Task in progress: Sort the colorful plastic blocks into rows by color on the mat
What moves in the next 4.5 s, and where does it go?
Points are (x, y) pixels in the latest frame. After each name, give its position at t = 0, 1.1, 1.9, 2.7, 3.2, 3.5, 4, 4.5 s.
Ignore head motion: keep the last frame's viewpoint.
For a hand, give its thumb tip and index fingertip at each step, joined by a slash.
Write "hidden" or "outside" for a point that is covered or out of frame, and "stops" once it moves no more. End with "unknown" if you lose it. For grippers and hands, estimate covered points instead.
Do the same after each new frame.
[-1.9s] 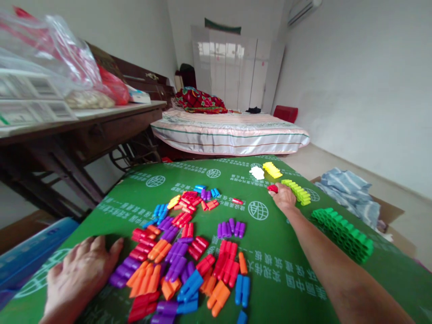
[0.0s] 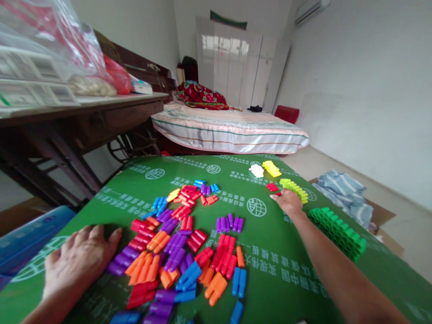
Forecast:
small red plastic block: (277, 193) (268, 190) (275, 194) stops
red plastic block: (190, 190) (190, 190) (201, 194) (262, 215) (264, 217) (271, 209) (281, 196) (283, 198)
right hand: (271, 195)/(280, 197) (262, 192)/(267, 189) (202, 197)/(196, 193) (262, 217)/(263, 217) (265, 222)/(263, 220) unknown

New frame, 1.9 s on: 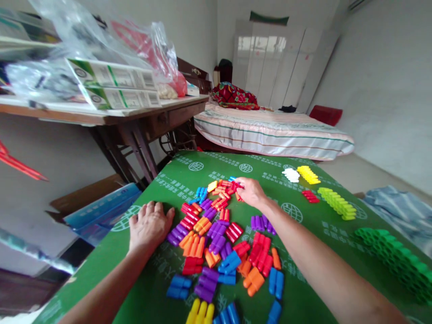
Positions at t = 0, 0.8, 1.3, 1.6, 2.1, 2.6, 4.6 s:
red plastic block: (236, 187) (296, 219) (298, 221) (306, 214) (319, 203) (321, 205) hidden
red plastic block: (234, 232) (234, 232) (234, 232) (234, 232) (234, 232) (234, 232) (311, 192)
right hand: (237, 190)/(232, 185) (296, 219)/(296, 220) (299, 226)/(296, 223) unknown

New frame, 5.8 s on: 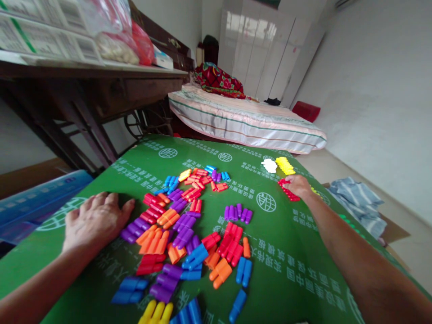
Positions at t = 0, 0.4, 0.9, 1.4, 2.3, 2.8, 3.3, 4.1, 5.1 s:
red plastic block: (154, 202) (154, 202) (154, 202) (203, 205) (276, 208) (288, 199) (291, 191) hidden (295, 199)
right hand: (284, 185)/(283, 183) (284, 186)/(284, 183) (247, 187)/(245, 183) (151, 208)/(142, 215) (275, 212)/(273, 208) (285, 202)/(285, 197) (288, 190)/(294, 181) unknown

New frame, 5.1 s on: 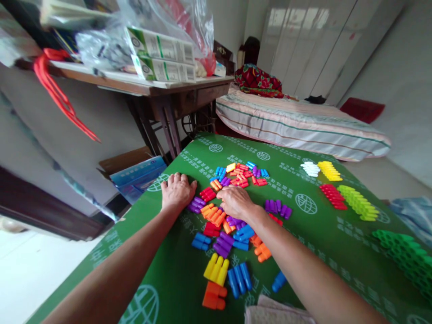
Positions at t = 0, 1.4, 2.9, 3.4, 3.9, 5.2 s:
red plastic block: (212, 230) (241, 210) (343, 197) (342, 196) (340, 200) (340, 200)
right hand: (224, 202)/(222, 203) (242, 210)/(239, 211) (337, 198)/(347, 189) (336, 197)/(348, 188) unknown

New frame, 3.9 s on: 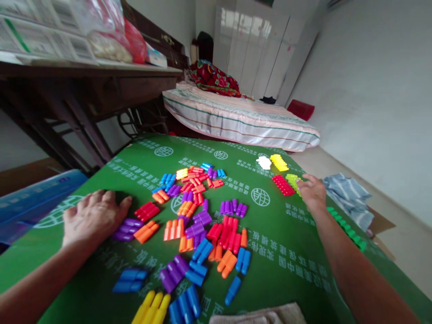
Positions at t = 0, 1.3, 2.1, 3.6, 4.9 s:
red plastic block: (147, 212) (146, 218) (289, 180) (284, 182) (282, 186)
left hand: (131, 196)/(116, 200) (128, 203)/(117, 202) (130, 197)/(116, 198) (133, 198)/(118, 200) (126, 204)/(117, 202)

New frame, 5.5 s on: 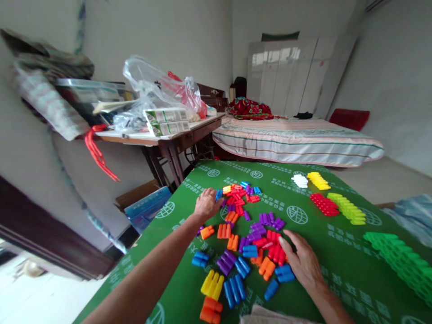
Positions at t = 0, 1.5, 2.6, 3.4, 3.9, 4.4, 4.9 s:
purple plastic block: (254, 237) hidden (272, 239) (277, 236) (280, 234) (295, 248) (299, 241)
purple plastic block: (244, 244) hidden hidden hidden (260, 234) (273, 249) (264, 239)
left hand: (222, 200)/(216, 192) (269, 246)/(268, 235) (264, 253)/(264, 229) (263, 229)/(262, 234) (270, 218)/(267, 227) (287, 235)/(285, 244) (268, 229)/(272, 235)
right hand: (282, 240)/(282, 232) (288, 236)/(283, 233) (288, 233)/(282, 233) (287, 232)/(281, 232) (286, 233)/(282, 232) (287, 236)/(281, 242) (293, 231)/(287, 236)

